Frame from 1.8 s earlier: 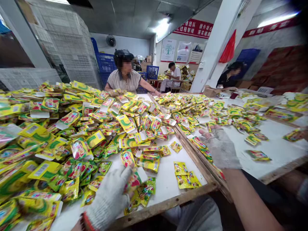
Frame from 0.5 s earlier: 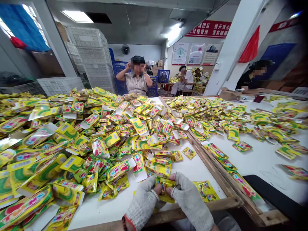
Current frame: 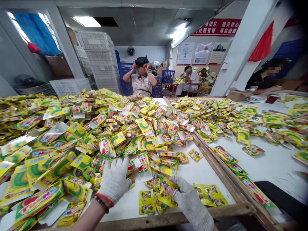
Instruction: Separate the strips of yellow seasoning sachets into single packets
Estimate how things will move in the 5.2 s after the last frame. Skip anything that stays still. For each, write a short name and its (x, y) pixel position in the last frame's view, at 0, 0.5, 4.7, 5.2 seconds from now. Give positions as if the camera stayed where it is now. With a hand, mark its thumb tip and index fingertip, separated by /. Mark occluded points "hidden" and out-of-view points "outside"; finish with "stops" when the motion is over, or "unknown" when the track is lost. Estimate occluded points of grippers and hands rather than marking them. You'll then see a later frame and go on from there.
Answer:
yellow-green printed carton: (129, 167) (149, 185) hidden hidden
left hand: (131, 176)/(129, 160) (138, 195)/(147, 175) unknown
right hand: (168, 186)/(166, 179) (168, 180)/(164, 174) unknown

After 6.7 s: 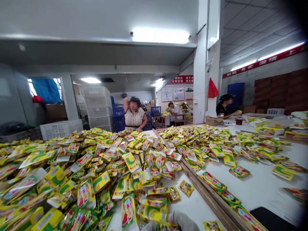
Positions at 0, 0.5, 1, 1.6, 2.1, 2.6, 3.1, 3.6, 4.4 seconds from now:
yellow-green printed carton: (128, 210) (128, 210) (129, 208) (147, 230) outside outside outside (202, 154) hidden
bunch of yellow sachets: hidden hidden outside (178, 224) outside outside hidden hidden hidden
bunch of yellow sachets: (213, 227) (213, 227) (213, 227) (213, 227) (213, 227) (213, 227) (213, 227) (213, 227) (195, 222)

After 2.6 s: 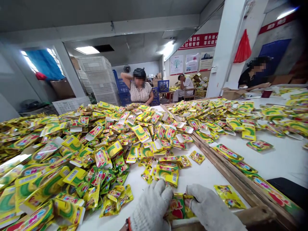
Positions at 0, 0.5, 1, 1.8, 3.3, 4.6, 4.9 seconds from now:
yellow-green printed carton: (176, 207) (173, 198) (227, 125) hidden hidden hidden hidden
yellow-green printed carton: (166, 175) (166, 175) (166, 175) (166, 175) (170, 167) (179, 188) (179, 191)
bunch of yellow sachets: (229, 196) (229, 196) (229, 196) (209, 186) (202, 179) (193, 188) (192, 189)
left hand: (164, 223)/(170, 193) (168, 217)/(169, 189) (124, 165)/(128, 160) (152, 180)/(148, 182) (167, 174)/(170, 175) (168, 198)/(172, 176) (167, 197)/(173, 177)
right hand: (191, 199)/(188, 200) (180, 198)/(175, 200) (233, 148)/(231, 142) (210, 184)/(215, 189) (201, 175)/(198, 171) (192, 184)/(190, 181) (194, 187)/(197, 194)

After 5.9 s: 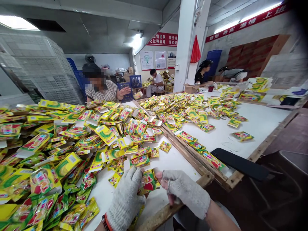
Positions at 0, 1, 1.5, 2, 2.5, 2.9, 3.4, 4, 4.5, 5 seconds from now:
yellow-green printed carton: (148, 182) (182, 114) hidden hidden hidden hidden hidden hidden hidden hidden
yellow-green printed carton: (139, 161) (139, 161) (139, 161) (139, 161) (139, 161) (140, 161) (145, 165) (144, 183) (153, 186) (150, 183)
bunch of yellow sachets: hidden (126, 192) (128, 191) (143, 190) (146, 187) (158, 173) (159, 176) (162, 181) (164, 181) (162, 175)
left hand: (136, 196)/(143, 173) (86, 181)/(90, 174) (111, 177)/(109, 179) (140, 184)/(137, 182) (147, 186)/(144, 179) (140, 173)/(140, 170) (139, 159)/(140, 161) (146, 189)/(139, 174) (144, 197)/(150, 177) (147, 193)/(148, 173)
right hand: (158, 182)/(158, 189) (178, 147)/(174, 143) (133, 192)/(132, 186) (146, 185)/(145, 181) (151, 182)/(144, 178) (156, 173)/(155, 169) (158, 171)/(155, 167) (161, 180)/(156, 177) (163, 178)/(161, 178) (163, 174)/(159, 174)

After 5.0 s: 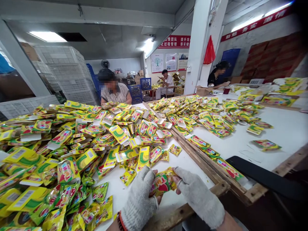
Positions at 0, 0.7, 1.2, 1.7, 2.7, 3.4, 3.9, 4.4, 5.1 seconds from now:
yellow-green printed carton: (160, 184) (165, 189) (163, 184) (181, 138) hidden hidden hidden hidden hidden
yellow-green printed carton: (143, 158) (143, 158) (143, 158) (143, 158) (143, 158) (146, 153) (147, 168) (149, 176) (155, 182)
bunch of yellow sachets: (128, 176) (128, 176) (128, 176) (128, 176) (140, 182) (165, 167) (166, 170) (168, 172) (166, 175)
left hand: (157, 194)/(158, 174) (161, 197)/(163, 174) (162, 188)/(154, 183) (104, 190)/(111, 180) (134, 178)/(132, 187) (149, 162)/(143, 150) (151, 177)/(143, 152) (147, 187)/(149, 170) (155, 194)/(154, 176)
right hand: (173, 177)/(169, 177) (165, 198)/(166, 207) (165, 186)/(169, 192) (185, 151)/(178, 160) (144, 176)/(150, 177) (164, 165)/(165, 165) (166, 165)/(160, 163) (168, 170)/(168, 171) (167, 173)/(167, 173)

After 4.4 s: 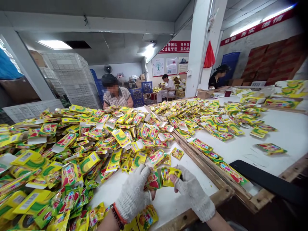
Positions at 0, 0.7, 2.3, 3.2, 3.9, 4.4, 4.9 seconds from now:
yellow-green printed carton: (152, 180) (158, 187) (187, 121) hidden hidden hidden hidden
yellow-green printed carton: (139, 160) (139, 160) (139, 160) (139, 160) (139, 160) (140, 163) (151, 195)
bunch of yellow sachets: (147, 217) (147, 217) (147, 217) (164, 201) (154, 185) (166, 180) (177, 172)
left hand: (150, 191)/(152, 173) (158, 199)/(156, 180) (93, 189)/(96, 185) (134, 195)/(140, 188) (154, 183)/(148, 184) (133, 168)/(143, 161) (152, 174)/(145, 170)
right hand: (171, 174)/(171, 175) (170, 177)/(170, 177) (198, 137)/(195, 139) (166, 199)/(162, 196) (157, 182)/(158, 179) (163, 173)/(163, 176) (174, 167)/(175, 173)

